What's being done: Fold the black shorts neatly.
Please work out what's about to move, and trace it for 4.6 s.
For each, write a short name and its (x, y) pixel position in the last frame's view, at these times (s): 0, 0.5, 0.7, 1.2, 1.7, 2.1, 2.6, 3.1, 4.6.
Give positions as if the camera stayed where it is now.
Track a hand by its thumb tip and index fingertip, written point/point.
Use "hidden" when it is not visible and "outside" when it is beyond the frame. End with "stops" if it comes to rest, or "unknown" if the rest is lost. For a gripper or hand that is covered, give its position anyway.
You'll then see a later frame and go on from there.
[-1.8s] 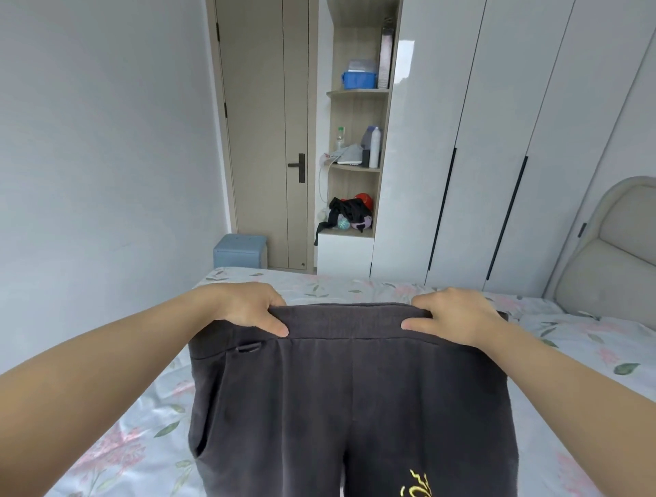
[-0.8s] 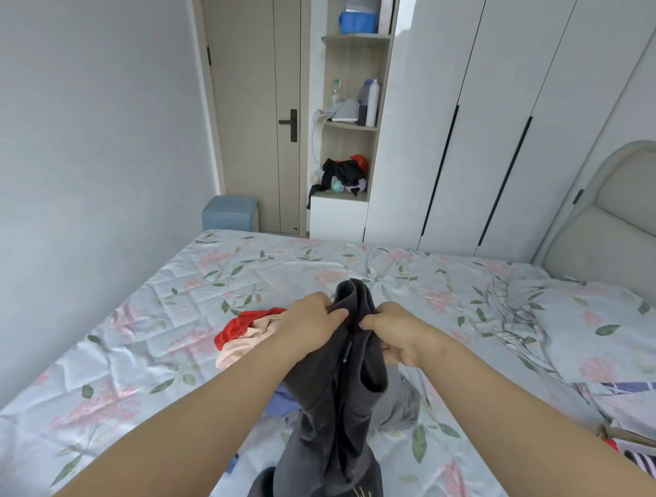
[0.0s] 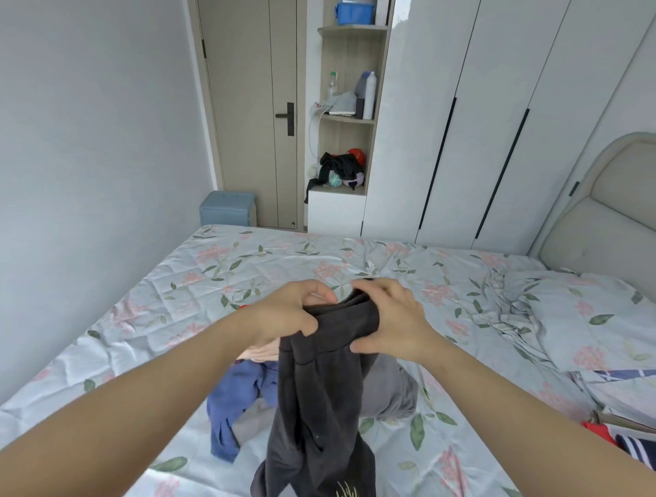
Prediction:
black shorts: (320, 395) (340, 379) (362, 384) (359, 371) (458, 457) (563, 446) (627, 344) outside outside
left hand: (309, 334)/(336, 308) (323, 322)/(338, 255) (320, 293)/(317, 274) (329, 281)/(324, 260) (406, 304)/(406, 302) (495, 318)/(487, 304) (546, 310)/(551, 296) outside (476, 488)/(466, 477)
right hand: (349, 344)/(348, 282) (354, 292)/(375, 285) (373, 309)/(386, 293) (429, 306)/(443, 286) (544, 327)/(538, 330) (624, 340)/(616, 325) outside outside outside

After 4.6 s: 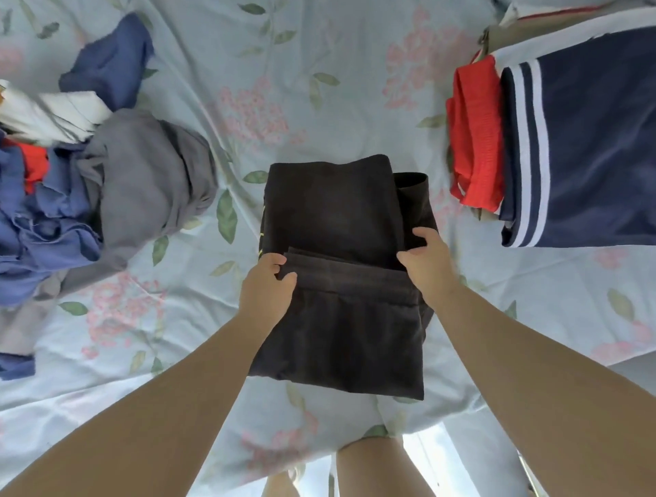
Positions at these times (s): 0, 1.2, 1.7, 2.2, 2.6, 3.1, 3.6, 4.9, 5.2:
black shorts: (343, 279) (350, 281) (348, 281) (349, 271) (352, 269) (351, 279) (349, 319) (351, 275) (353, 271)
left hand: (290, 268)/(282, 255) (354, 194)/(359, 187) (326, 218)/(314, 201) (291, 251)/(266, 229) (305, 269)/(274, 256) (303, 329)/(283, 316) (294, 377)/(287, 366) (329, 343)/(318, 295) (288, 356)/(306, 310)
right hand: (402, 251)/(413, 224) (384, 237)/(379, 225) (415, 223)/(408, 230) (443, 206)/(439, 209) (462, 248)/(467, 252) (402, 324)/(412, 336) (388, 386)/(398, 375) (363, 354)/(373, 313) (394, 369)/(381, 318)

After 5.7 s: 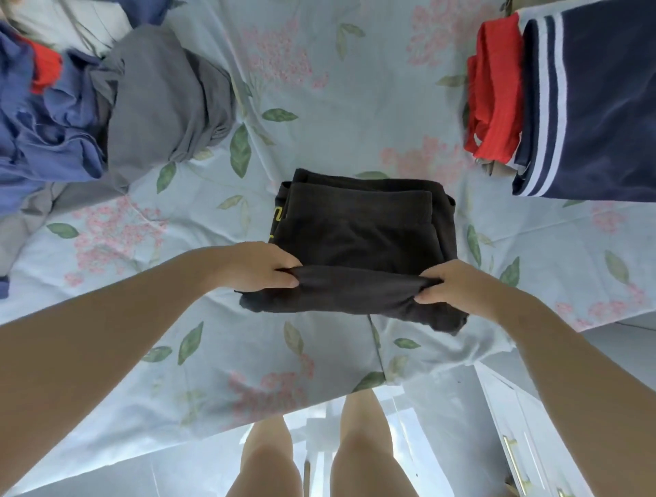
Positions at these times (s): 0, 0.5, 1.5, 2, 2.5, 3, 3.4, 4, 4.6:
black shorts: (361, 249) (377, 238) (368, 233) (372, 265) (653, 121) outside outside (652, 25) outside
left hand: (297, 276)/(292, 285) (293, 168)/(305, 161) (323, 219)/(296, 189) (310, 234)/(286, 199) (537, 100)/(482, 51) (595, 79)/(568, 37) (625, 50)/(578, 27) (600, 32)/(559, 17) (525, 87)/(500, 54)
right hand: (414, 294)/(422, 302) (471, 192)/(456, 192) (406, 241)/(446, 223) (433, 254)/(460, 231) outside outside outside outside (563, 96)/(576, 67)

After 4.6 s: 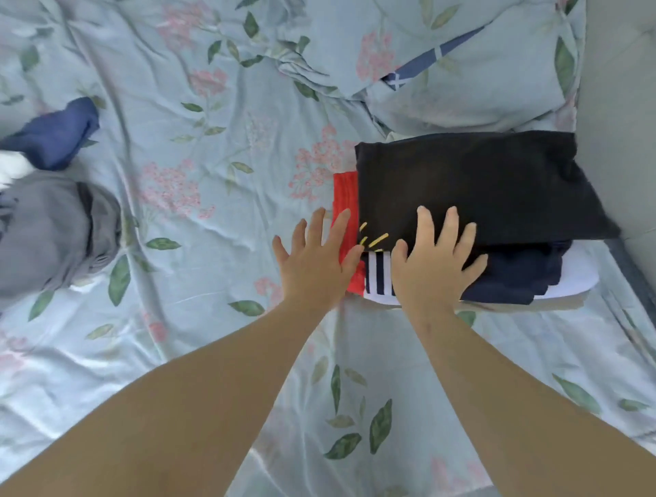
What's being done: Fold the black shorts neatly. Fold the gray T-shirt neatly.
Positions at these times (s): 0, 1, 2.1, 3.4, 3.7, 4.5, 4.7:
gray printed T-shirt: (53, 234) (53, 234) (56, 237) (102, 338) (75, 368) outside outside
left hand: (357, 245)/(343, 209) outside outside (29, 359)/(35, 345) (4, 381)/(3, 402) unknown
right hand: (400, 250)/(414, 222) (41, 359)/(47, 317) (38, 361)/(68, 318) (106, 346)/(94, 318) (65, 374)/(76, 351) unknown

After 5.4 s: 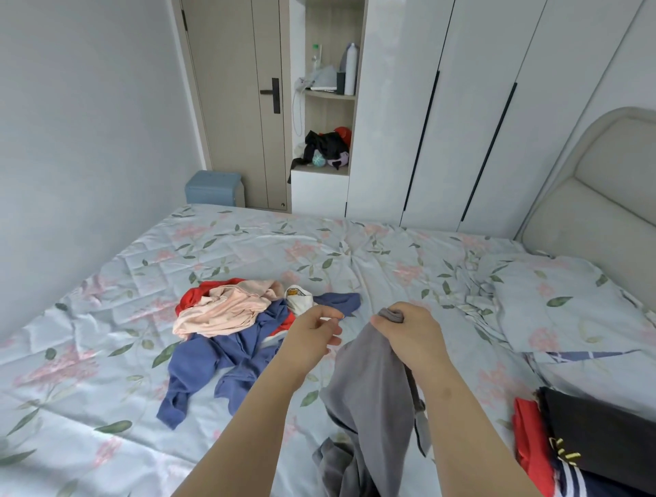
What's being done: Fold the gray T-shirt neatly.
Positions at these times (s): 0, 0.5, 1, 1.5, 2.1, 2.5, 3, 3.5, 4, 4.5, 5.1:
gray printed T-shirt: (371, 405) (386, 350) (371, 257) (378, 278) (360, 326) (371, 292) (377, 260) (399, 312) (436, 374) outside outside
left hand: (332, 318)/(342, 319) (333, 268)/(340, 266) (342, 149)/(346, 157) (333, 214)/(331, 226) (288, 260)/(294, 255) (300, 164)/(299, 162) (313, 157)/(291, 150) (293, 202)/(275, 210) (290, 202)/(295, 219) (144, 196)/(151, 218) (196, 191)/(198, 219)
right hand: (377, 315)/(385, 329) (409, 229)/(419, 246) (439, 89)/(436, 78) (449, 158)/(441, 146) (461, 226)/(459, 236) (486, 174)/(479, 179) (516, 141)/(509, 138) (538, 171)/(531, 179) (575, 237)/(577, 249) outside outside

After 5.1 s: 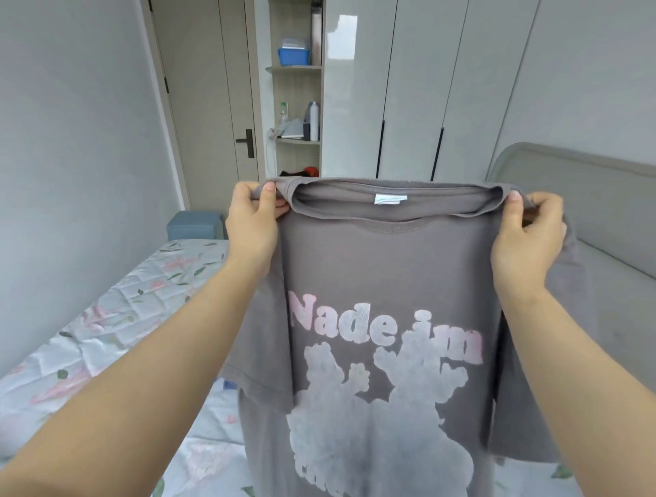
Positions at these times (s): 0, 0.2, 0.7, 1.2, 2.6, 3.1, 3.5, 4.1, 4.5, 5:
gray printed T-shirt: (384, 348) (394, 358) (380, 388) (365, 401) (354, 397) (372, 449) (363, 444) (357, 451) (365, 438) (362, 441)
left hand: (265, 185)/(269, 195) (299, 242)/(302, 251) (322, 315)/(326, 318) (306, 352)/(307, 349) (288, 365)/(285, 341) (378, 398)/(374, 377) (380, 402)/(374, 380) (379, 404)/(373, 380) (380, 401)/(374, 380) (374, 366)/(363, 364)
right hand: (516, 192)/(514, 201) (475, 249)/(474, 255) (425, 325)/(426, 317) (362, 370)/(369, 355) (340, 408)/(349, 386) (430, 390)/(434, 387) (449, 382)/(452, 384) (447, 404)/(474, 413) (458, 368)/(457, 362) (428, 394)/(434, 393)

